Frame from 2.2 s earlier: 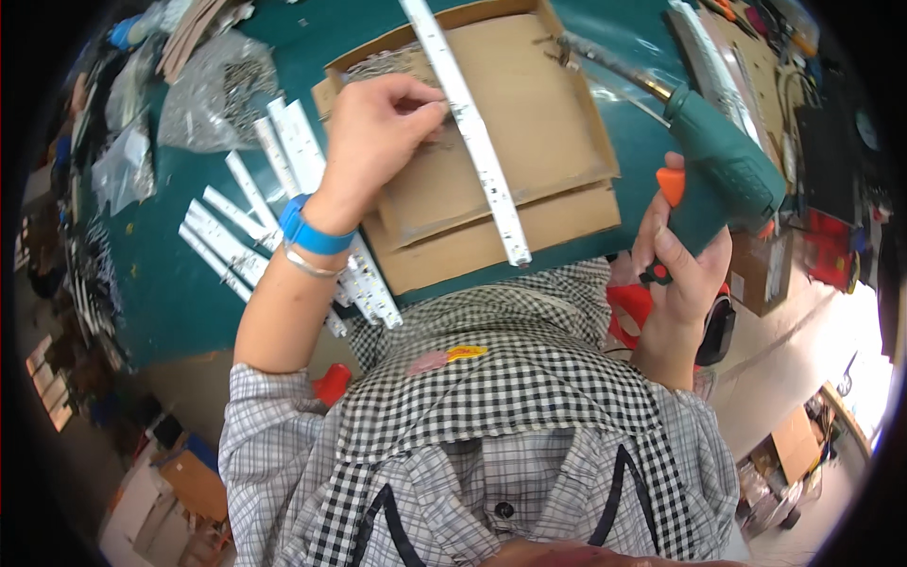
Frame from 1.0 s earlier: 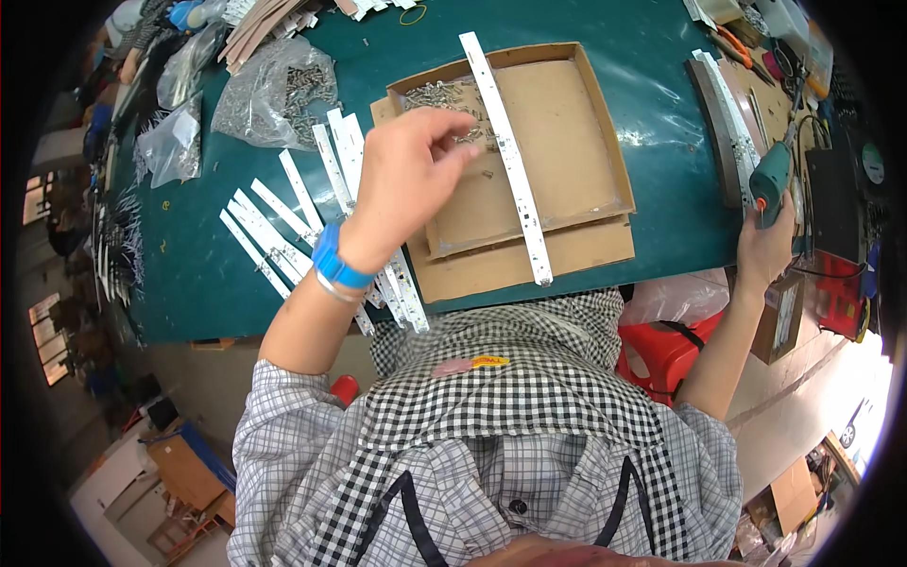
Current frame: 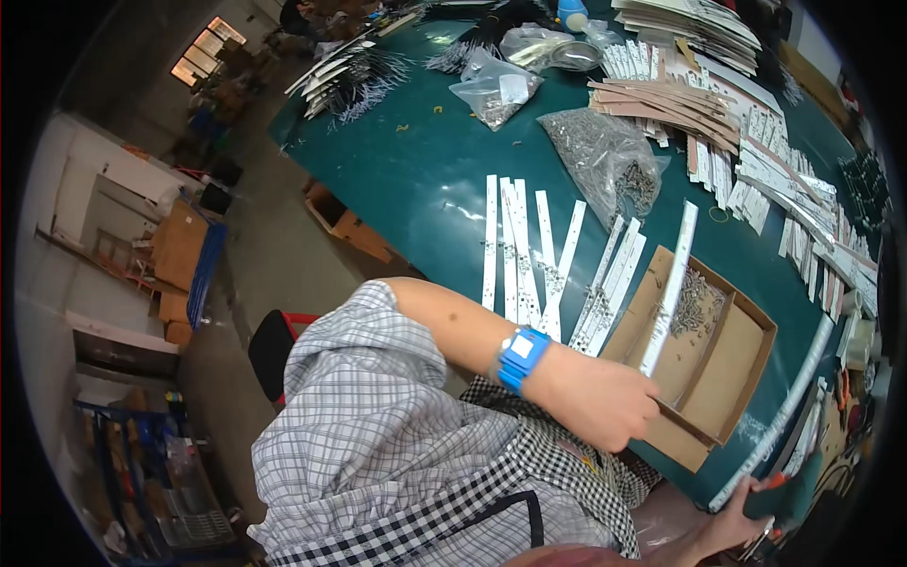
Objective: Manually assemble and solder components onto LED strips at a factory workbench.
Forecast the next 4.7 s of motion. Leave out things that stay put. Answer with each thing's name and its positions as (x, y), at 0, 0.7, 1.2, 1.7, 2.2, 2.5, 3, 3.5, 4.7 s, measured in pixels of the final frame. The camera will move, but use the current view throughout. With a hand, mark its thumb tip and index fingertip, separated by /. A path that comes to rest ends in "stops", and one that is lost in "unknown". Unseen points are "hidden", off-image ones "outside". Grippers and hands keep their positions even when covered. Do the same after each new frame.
green soldering gun: (801, 489) (739, 407) (738, 412) (745, 443) (759, 447) (761, 437) (759, 441) (760, 421) (755, 429)
white LED strip: (669, 301) (607, 293) (608, 303) (612, 313) hidden hidden hidden hidden hidden
white LED strip: (782, 414) (690, 353) (698, 357) stops
small metal component: hidden hidden hidden hidden (696, 369) (699, 409) (699, 416) (690, 415) (696, 341)
left hand: (600, 434)/(602, 424) (571, 394)/(573, 388) (559, 400)/(575, 403) (675, 358)/(684, 349) (688, 362)/(690, 362) (698, 401)/(700, 401) (694, 409)/(697, 404) (677, 416)/(683, 409) (691, 338)/(696, 333)
right hand: (747, 480)/(776, 476) (682, 415)/(703, 414) (684, 410)/(705, 418) (694, 436)/(728, 430) (708, 442)/(735, 436) (702, 425)/(718, 421) (694, 426)/(723, 413) (701, 412)/(718, 412) (696, 438)/(725, 424)

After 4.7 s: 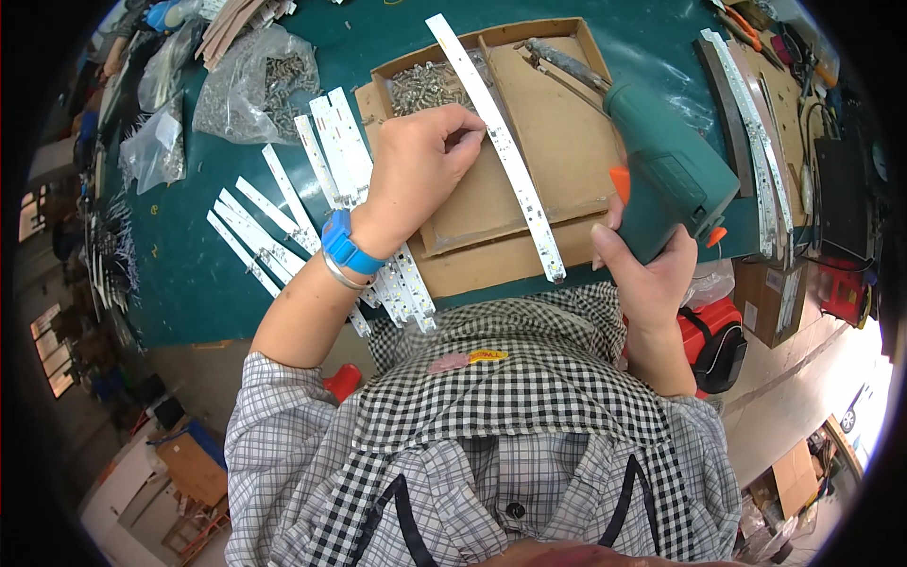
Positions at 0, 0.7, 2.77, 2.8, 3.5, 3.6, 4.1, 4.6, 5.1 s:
green soldering gun: (663, 156) (664, 194) (801, 183) (799, 177) (831, 213) (827, 215) (642, 174) (659, 182) (688, 191)
white LED strip: (505, 145) (505, 145) (505, 145) (505, 145) (507, 124) (491, 110) (360, 192) (384, 201) (391, 204)
white LED strip: hidden hidden hidden hidden (765, 156) (730, 145) (508, 147) (498, 150) (498, 150)
left hand: (476, 134)/(477, 124) (477, 133)/(476, 122) (470, 129)/(469, 118) (469, 128)/(468, 116) (542, 283)/(557, 260) (529, 311)/(545, 283) (417, 323)/(433, 305) (412, 331)/(432, 307) (351, 88)/(355, 78)
right hand: (592, 231)/(616, 182) (618, 268)/(637, 208) (775, 202)/(808, 195) (776, 200)/(808, 192) (778, 225)/(809, 213) (757, 231)/(798, 209) (563, 236)/(592, 206) (589, 223)/(615, 199) (620, 234)/(651, 201)

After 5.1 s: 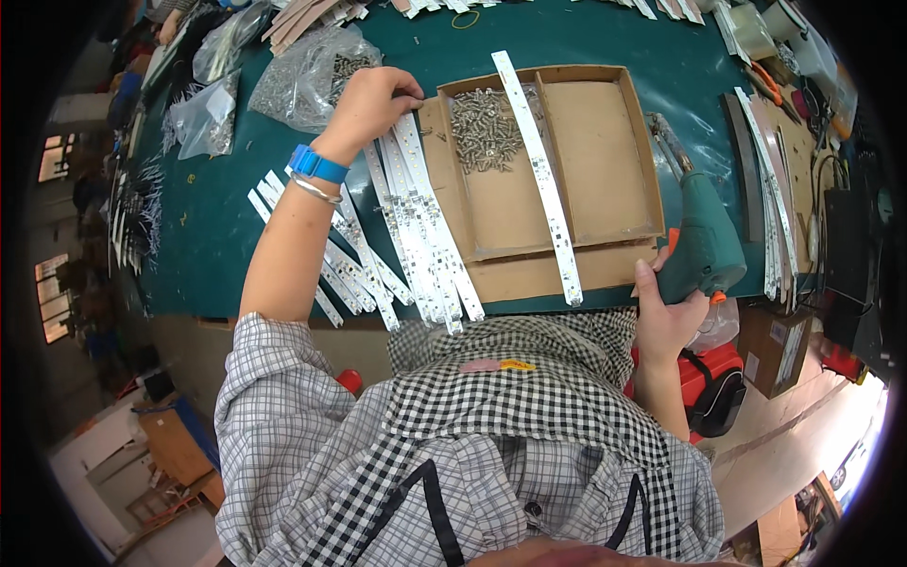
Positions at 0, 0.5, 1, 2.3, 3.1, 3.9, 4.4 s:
green soldering gun: (703, 231) (704, 223) (704, 216) (635, 192) (684, 214) (671, 227) (722, 224)
small metal component: hidden hidden (500, 138) (529, 156) stops
left hand: (412, 99)/(417, 91) (404, 94)/(407, 87) (490, 137)/(502, 131) (516, 156)/(520, 149) (520, 163)/(523, 154) stops
right hand: (639, 265)/(669, 238) (641, 257)/(671, 226) (631, 256)/(660, 224) (580, 246)/(598, 225) (625, 274)/(645, 224) (628, 294)/(643, 264) (669, 293)/(686, 236)

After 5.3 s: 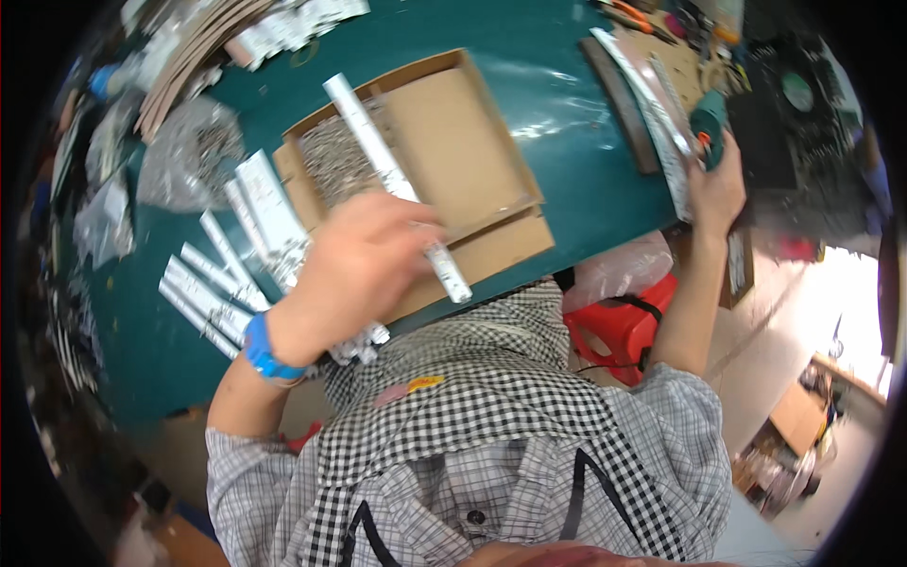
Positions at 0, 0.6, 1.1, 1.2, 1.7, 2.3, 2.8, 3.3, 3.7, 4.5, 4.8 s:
green soldering gun: (709, 125) (726, 125) (577, 163) (544, 162) (514, 174) (557, 162) (548, 149) (545, 148) (545, 141) (507, 159) (531, 159)
white LED strip: (398, 187) (315, 216) (305, 251) (305, 251) (319, 254) (319, 254) hidden hidden hidden hidden hidden
white LED strip: hidden (659, 121) (437, 186) (418, 193) (399, 189) stops
small metal component: hidden hidden hidden hidden hidden (300, 179) (376, 207) (441, 246) (426, 237) (394, 175) (392, 177)
left hand: (415, 260)/(438, 237) (399, 358)/(416, 332) (362, 354)/(368, 345) (363, 350)/(365, 344) (284, 188)/(281, 171) (287, 179)/(288, 168) (368, 217)/(366, 206) (435, 256)/(428, 243) (414, 234)/(409, 223) (378, 179)/(382, 169) (379, 180)/(380, 169)
right hand: (698, 154)/(723, 131) (694, 163)/(717, 145) (511, 244)/(540, 196) (485, 247)/(510, 209) (460, 243)/(484, 211) (496, 235)/(517, 197) (481, 232)/(498, 208) (453, 243)/(481, 171) (458, 235)/(484, 176) (456, 234)/(468, 204) (481, 237)/(489, 185)

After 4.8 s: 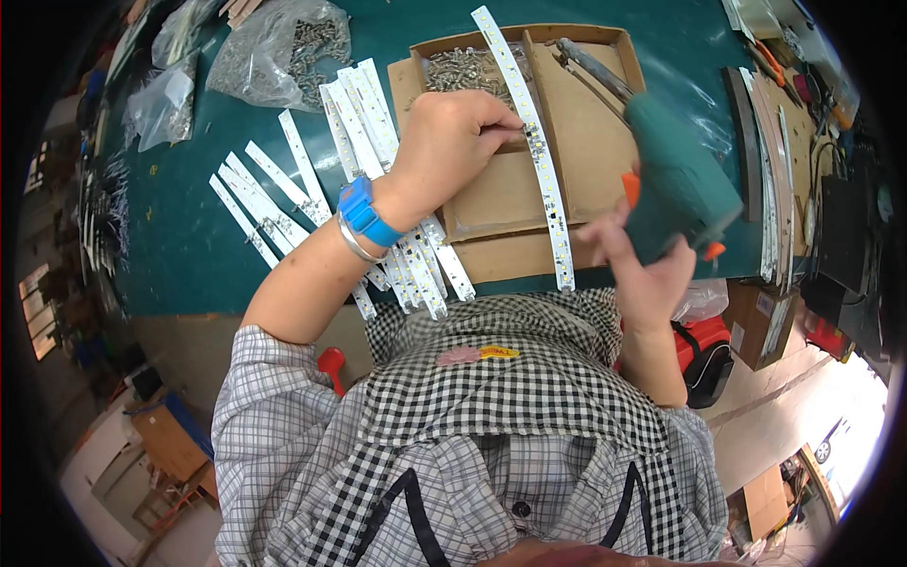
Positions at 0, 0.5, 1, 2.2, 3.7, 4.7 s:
green soldering gun: (673, 170) (688, 210) (686, 203) (825, 216) (791, 190) (726, 206)
white LED strip: (537, 145) (537, 145) (537, 145) (537, 145) (402, 183) (425, 202)
white LED strip: hidden hidden hidden hidden (701, 128) (543, 154)
left hand: (507, 130)/(512, 119) (511, 127)/(516, 117) (511, 128)/(515, 118) (505, 131)/(503, 116) (428, 318)/(449, 297) (477, 138)/(482, 117)
right hand: (601, 227)/(623, 178) (635, 282)/(660, 223) (635, 280)/(657, 226) (791, 228)/(823, 228) (707, 234)/(752, 187) (632, 250)/(683, 203)

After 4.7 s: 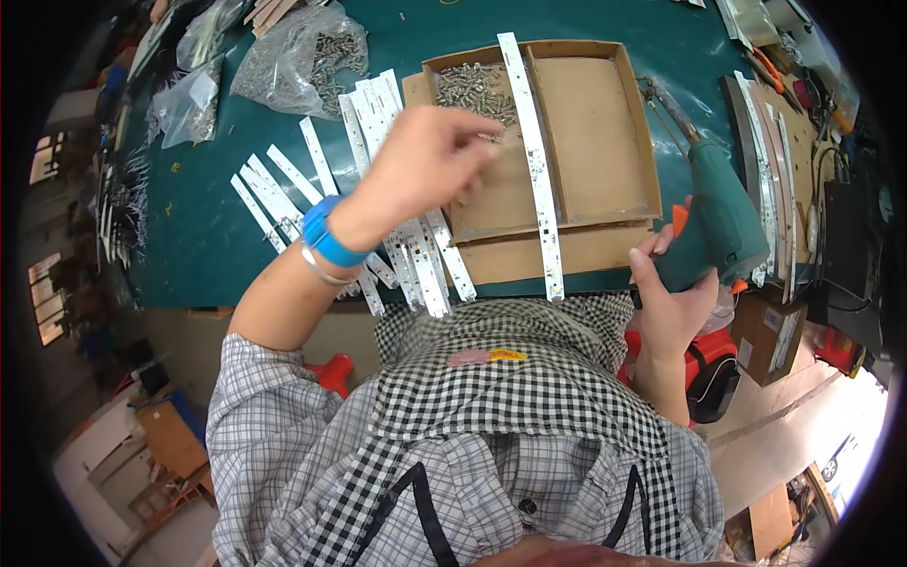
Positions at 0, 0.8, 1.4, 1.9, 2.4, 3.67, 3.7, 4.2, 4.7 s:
green soldering gun: (720, 206) (677, 197) (712, 207) (674, 216) (697, 206) (686, 204) (685, 205) (666, 180) (642, 175)
white LED strip: (536, 163) (536, 163) (536, 163) (548, 155) (543, 139) stops
small metal component: hidden hidden hidden hidden (414, 144) (580, 233) (580, 232) (524, 130) (528, 124)
left hand: (482, 147)/(488, 128) (412, 122)/(413, 115) (402, 131)/(406, 121) (402, 132)/(397, 123) (405, 141)/(395, 134) (569, 242)/(571, 224) (568, 240)/(571, 224) (513, 129)/(514, 123) (512, 126)/(517, 116)
right hand: (630, 252)/(679, 205) (600, 238)/(628, 216) (629, 243)/(668, 210) (595, 252)/(615, 245) (615, 236)/(650, 213) (589, 233)/(609, 210) (590, 232)/(609, 210) (595, 221)/(609, 203) (590, 223)/(605, 199)

